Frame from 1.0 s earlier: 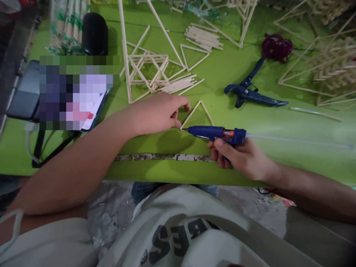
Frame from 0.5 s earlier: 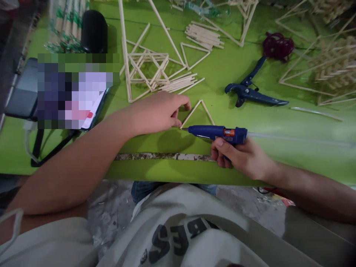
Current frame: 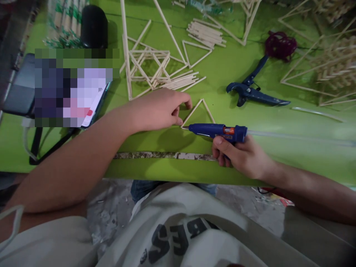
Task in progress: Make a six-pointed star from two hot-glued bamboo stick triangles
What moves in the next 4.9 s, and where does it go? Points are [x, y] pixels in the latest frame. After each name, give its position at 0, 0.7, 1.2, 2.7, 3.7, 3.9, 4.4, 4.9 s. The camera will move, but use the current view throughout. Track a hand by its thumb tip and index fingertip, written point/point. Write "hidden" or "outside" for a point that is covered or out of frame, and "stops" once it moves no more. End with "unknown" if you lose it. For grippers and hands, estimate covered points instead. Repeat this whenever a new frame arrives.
right hand: [210, 136]/[217, 154] [209, 138]/[219, 156] [209, 138]/[219, 156] [212, 138]/[213, 151] [210, 143]/[217, 155] [211, 144]/[218, 156] [211, 143]/[219, 158] [212, 146]/[218, 156]

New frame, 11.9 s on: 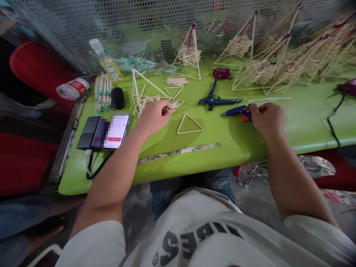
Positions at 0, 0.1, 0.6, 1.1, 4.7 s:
left hand: [170, 112]/[172, 115] [169, 110]/[173, 113] [178, 120]/[181, 122] [180, 123]/[182, 124] outside/[70, 8]
right hand: [252, 106]/[253, 113] [254, 107]/[257, 111] [197, 112]/[201, 119] [196, 123]/[193, 123] [227, 147]/[231, 155]

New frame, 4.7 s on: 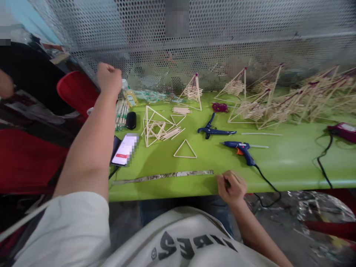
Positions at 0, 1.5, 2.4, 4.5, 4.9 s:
plastic bottle of yellow drink with green label: [130, 96] [208, 212] [200, 200] [224, 195] [214, 197]
white bottle cap: [124, 83] hidden [200, 216] hidden [168, 148]
left hand: [131, 59]/[114, 70] [217, 243]/[202, 215] [205, 231]/[203, 209] unknown
right hand: [220, 175]/[222, 184] [204, 247]/[196, 219] [189, 218]/[196, 199] [216, 208]/[250, 221] [188, 195]/[205, 169]

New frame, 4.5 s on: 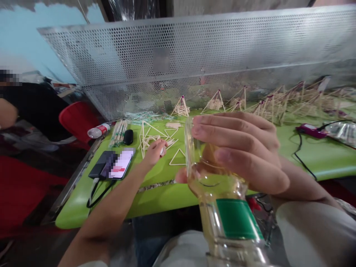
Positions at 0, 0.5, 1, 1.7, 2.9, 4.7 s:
plastic bottle of yellow drink with green label: [221, 197] [213, 202] [175, 177] [172, 181] [173, 182] [139, 117]
white bottle cap: hidden [163, 150] [161, 158] [161, 166] hidden [134, 108]
right hand: [195, 169]/[212, 164] [177, 170]/[188, 150] [165, 194]/[171, 169] [162, 191]/[167, 171] [163, 188]/[171, 175] [132, 121]/[137, 116]

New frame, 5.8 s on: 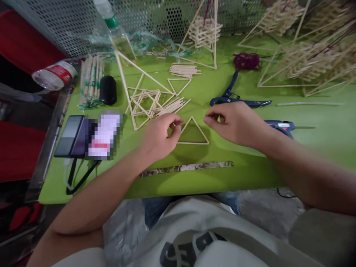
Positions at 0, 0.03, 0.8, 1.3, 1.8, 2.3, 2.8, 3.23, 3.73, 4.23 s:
blue hot glue gun: [281, 127] [281, 127] [281, 127] [288, 114] [283, 109] stops

